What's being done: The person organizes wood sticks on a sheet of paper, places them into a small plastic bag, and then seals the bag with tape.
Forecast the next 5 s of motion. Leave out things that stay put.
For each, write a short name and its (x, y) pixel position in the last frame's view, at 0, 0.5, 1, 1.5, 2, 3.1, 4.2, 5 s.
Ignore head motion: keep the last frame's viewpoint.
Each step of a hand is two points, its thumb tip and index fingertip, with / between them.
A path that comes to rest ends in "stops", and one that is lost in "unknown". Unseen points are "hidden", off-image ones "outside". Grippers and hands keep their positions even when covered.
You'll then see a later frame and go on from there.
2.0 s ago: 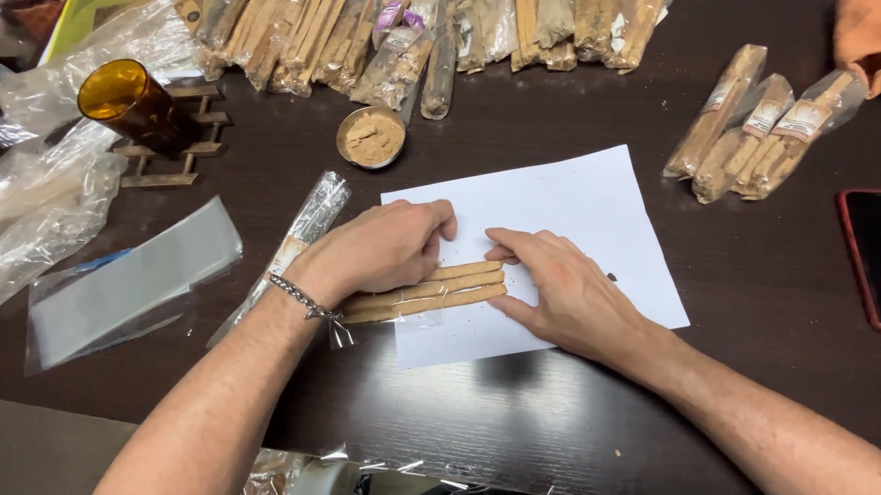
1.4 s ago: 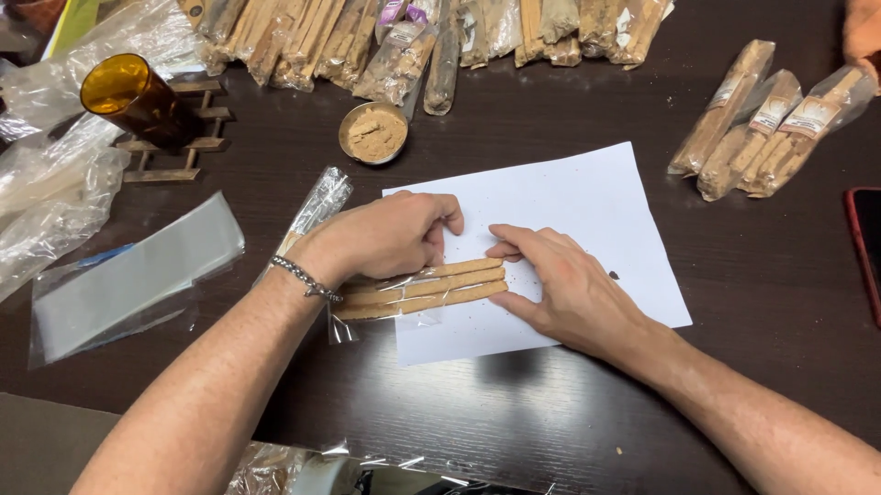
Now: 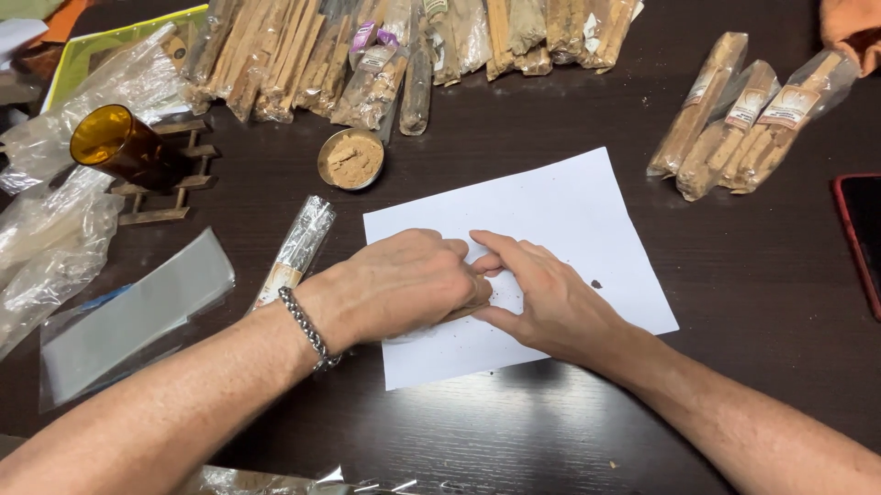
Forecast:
bunch of thin wood sticks: (416, 311) (415, 324) (413, 337) (433, 321) (399, 326) (389, 327) (376, 328) (372, 326)
small clear plastic bag: hidden (407, 331) (421, 337) (442, 327) (404, 328) (394, 332) (380, 334) (381, 333)
left hand: (462, 293)/(445, 306) (501, 296)/(487, 288) (518, 289)/(512, 287) (477, 293)/(475, 287) (339, 382)/(330, 334) (298, 390)/(274, 324) (368, 361)/(366, 301) (316, 393)/(327, 393)
right hand: (480, 315)/(473, 240) (480, 318)/(479, 249) (491, 313)/(495, 247) (509, 293)/(489, 240) (481, 322)/(477, 293) (470, 321)/(472, 298) (421, 343)/(409, 297) (462, 327)/(457, 306)

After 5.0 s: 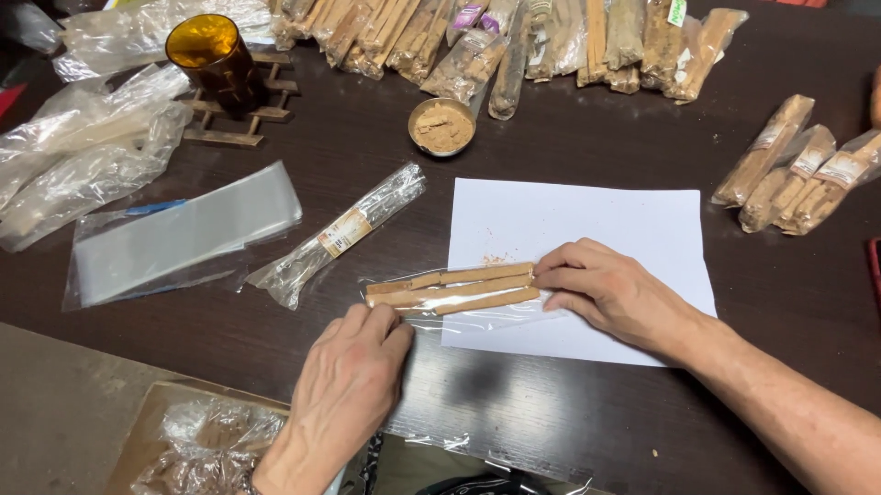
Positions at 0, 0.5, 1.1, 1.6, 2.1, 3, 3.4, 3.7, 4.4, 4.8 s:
small clear plastic bag: (460, 298) (457, 301) (458, 296) (448, 295) (444, 288) (447, 285) (450, 283) (456, 283) (466, 274) (456, 275)
left hand: (384, 344)/(395, 347) (388, 341)/(365, 346) (433, 315)/(440, 264) (388, 328)/(385, 344) (360, 313)/(370, 328) (372, 315)/(363, 330) (377, 303)/(365, 320) stops
right hand: (545, 305)/(536, 287) (546, 307)/(537, 287) (502, 326)/(516, 318) (494, 335)/(506, 315) (495, 300)/(505, 301) (514, 272)/(526, 280) (516, 271)/(525, 279) (518, 268)/(527, 278) (476, 331)/(459, 314) (465, 368)/(432, 295)

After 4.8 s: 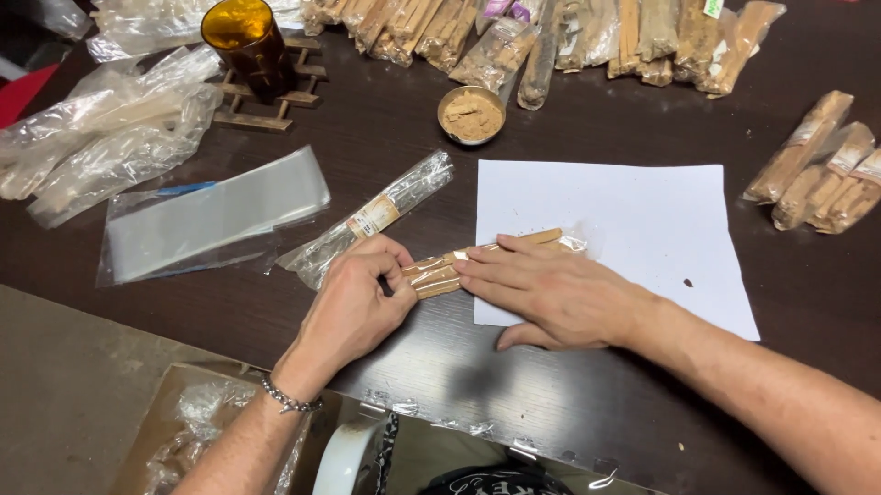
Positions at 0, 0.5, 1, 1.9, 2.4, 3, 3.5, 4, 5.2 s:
bunch of thin wood sticks: (479, 263) (479, 260) (480, 266) (483, 268) (483, 268) (488, 270) (488, 269) (494, 248) (493, 253)
small clear plastic bag: (489, 261) (493, 260) (493, 263) (496, 265) (497, 266) (502, 268) (502, 266) (505, 247) (504, 252)
small piece of clear tape: hidden hidden (381, 395) (389, 412) (386, 418) (376, 417) (399, 416) (461, 269) (448, 265)
left hand: (409, 286)/(396, 297) (365, 298)/(358, 311) (296, 414)/(313, 424) (373, 427)/(381, 427) (376, 418)/(380, 429) (370, 435)/(344, 400) (372, 424)/(361, 360) (470, 278)/(447, 234) (447, 267)/(416, 235)
right hand: (497, 354)/(464, 281) (494, 338)/(464, 275) (496, 338)/(459, 275) (498, 336)/(462, 277) (498, 337)/(463, 277) (500, 337)/(462, 278) (501, 336)/(465, 275) (494, 330)/(466, 275) (496, 328)/(467, 275)

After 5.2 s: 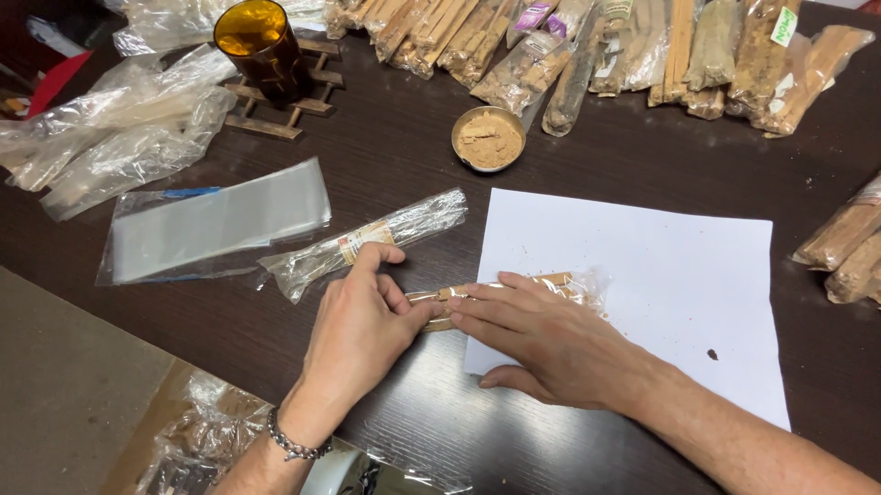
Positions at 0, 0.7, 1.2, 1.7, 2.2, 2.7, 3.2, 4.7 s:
bunch of thin wood sticks: (485, 298) (482, 303) (485, 305) (487, 310) (484, 308) (483, 312) (492, 308) (481, 351)
small clear plastic bag: (497, 298) (494, 303) (498, 305) (500, 309) (498, 306) (497, 311) (498, 309) (496, 357)
left hand: (434, 307)/(405, 267) (424, 354)/(440, 312) (423, 380)/(464, 316) (407, 368)/(407, 297) (410, 378)/(446, 318) (398, 382)/(404, 323) (452, 345)/(466, 279) (437, 348)/(473, 296)
right hand: (477, 383)/(452, 321) (478, 381)/(453, 319) (481, 380)/(455, 319) (485, 381)/(458, 317) (481, 395)/(449, 320) (479, 398)/(451, 325) (534, 392)/(505, 306) (571, 419)/(575, 422)

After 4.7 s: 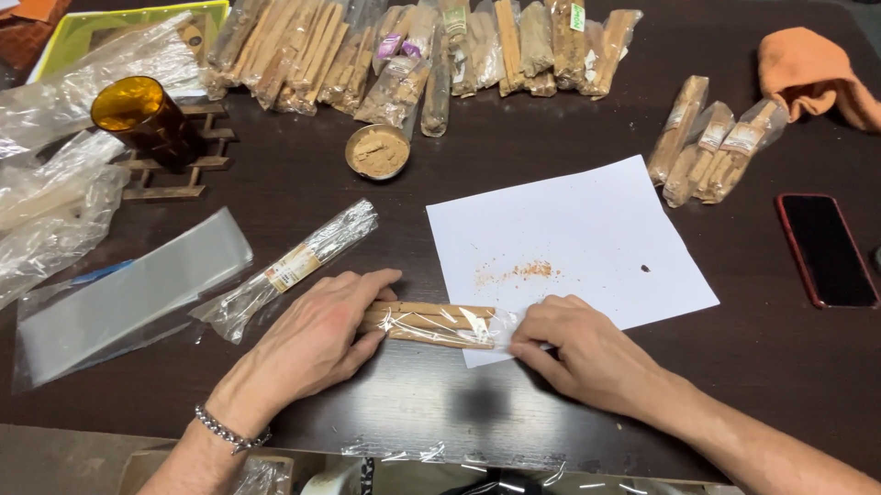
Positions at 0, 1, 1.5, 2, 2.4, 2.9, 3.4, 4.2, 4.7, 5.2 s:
bunch of thin wood sticks: (420, 323) (418, 325) (425, 328) (414, 347) (405, 347) (390, 342) (387, 339) (382, 337) (379, 339) (388, 342)
small clear plastic bag: (434, 325) (427, 326) (432, 329) (420, 350) (408, 350) (391, 344) (387, 339) (382, 337) (379, 339) (388, 342)
left hand: (382, 335)/(400, 279) (502, 351)/(508, 355) (506, 346)/(503, 355) (489, 397)/(488, 369) (466, 403)/(482, 392) (454, 386)/(460, 395) (430, 364)/(421, 389) (414, 367)/(415, 389) (427, 401)/(432, 364) (457, 412)/(432, 407)
right hand: (507, 353)/(513, 357) (524, 323)/(549, 341) (542, 334)/(568, 353) (508, 388)/(504, 375) (502, 367)/(492, 392) (460, 375)/(471, 377) (436, 375)/(457, 377) (479, 477)/(441, 399) (469, 394)/(438, 390) (466, 383)/(466, 370)

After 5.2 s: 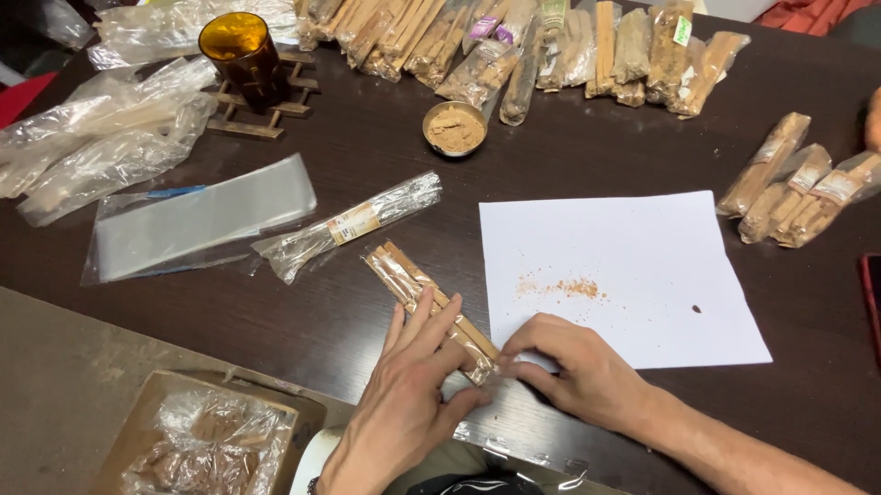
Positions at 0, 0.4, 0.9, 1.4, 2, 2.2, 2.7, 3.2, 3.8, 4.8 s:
small clear plastic bag: (434, 311) (440, 319) (443, 326) (442, 327) (437, 309) (436, 299) (429, 296) stops
left hand: (489, 393)/(465, 382) (489, 406)/(482, 392) (492, 426)/(496, 411) (507, 431)/(499, 388) (470, 376)/(487, 346) (464, 356)/(469, 327) (457, 352)/(444, 311) (453, 353)/(437, 306) (442, 347)/(426, 286) (312, 416)/(321, 416)
right hand: (503, 368)/(505, 355) (516, 387)/(503, 390) (521, 404)/(509, 400) (521, 380)/(500, 400) (484, 354)/(480, 359) (474, 347)/(475, 360) (498, 361)/(491, 349) (483, 456)/(470, 368) (478, 489)/(453, 379) (456, 472)/(446, 356)

